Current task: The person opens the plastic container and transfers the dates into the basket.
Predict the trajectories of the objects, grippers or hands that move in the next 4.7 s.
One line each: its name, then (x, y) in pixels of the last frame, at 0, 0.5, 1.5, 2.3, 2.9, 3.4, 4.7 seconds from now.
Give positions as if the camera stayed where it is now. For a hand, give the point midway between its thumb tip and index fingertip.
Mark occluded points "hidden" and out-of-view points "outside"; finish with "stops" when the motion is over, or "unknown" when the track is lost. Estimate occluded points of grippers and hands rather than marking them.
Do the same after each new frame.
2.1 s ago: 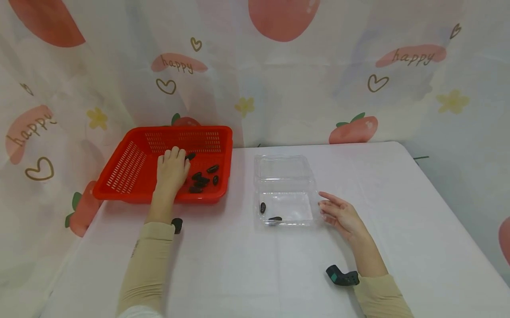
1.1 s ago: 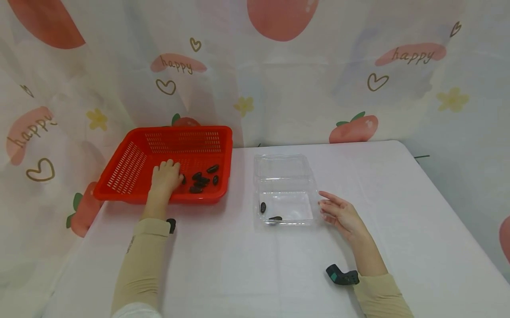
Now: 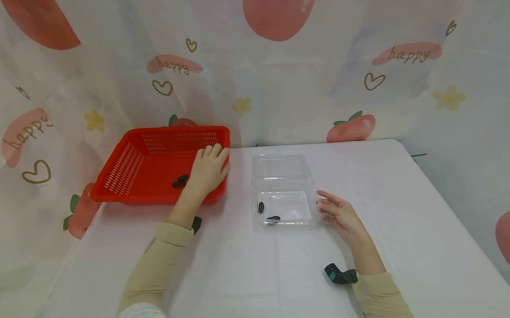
dark oval date: (273, 218) (273, 218) (273, 218) (276, 208) (277, 203) (281, 195) (217, 149)
left hand: (237, 158) (271, 182) (288, 210) (282, 206) (282, 200) (288, 194) (224, 151)

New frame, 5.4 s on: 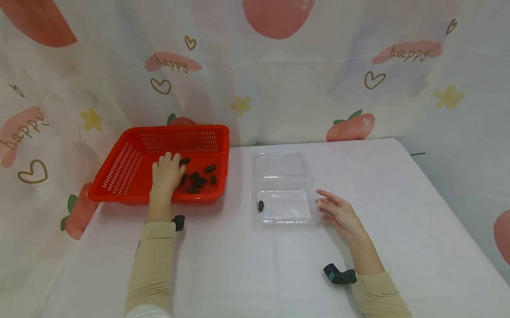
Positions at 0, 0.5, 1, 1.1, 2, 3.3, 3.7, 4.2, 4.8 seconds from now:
dark oval date: (261, 206) (261, 206) (261, 206) (261, 206) (261, 206) hidden hidden (269, 204) (272, 198)
left hand: (193, 162) (192, 167) (196, 162) (200, 159) (268, 183) (274, 203) (274, 202) (274, 203) (278, 196)

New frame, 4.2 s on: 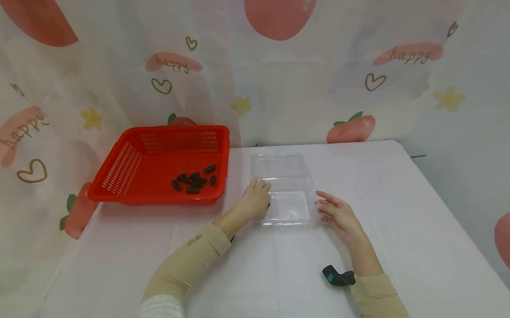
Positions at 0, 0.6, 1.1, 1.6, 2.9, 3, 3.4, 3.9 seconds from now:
dark oval date: (269, 205) (272, 199) (274, 196) (273, 184) (199, 154) (197, 157) (188, 164) (188, 172)
left hand: (274, 204) (278, 197) (279, 196) (276, 185) (209, 156) (206, 157) (199, 164) (198, 166)

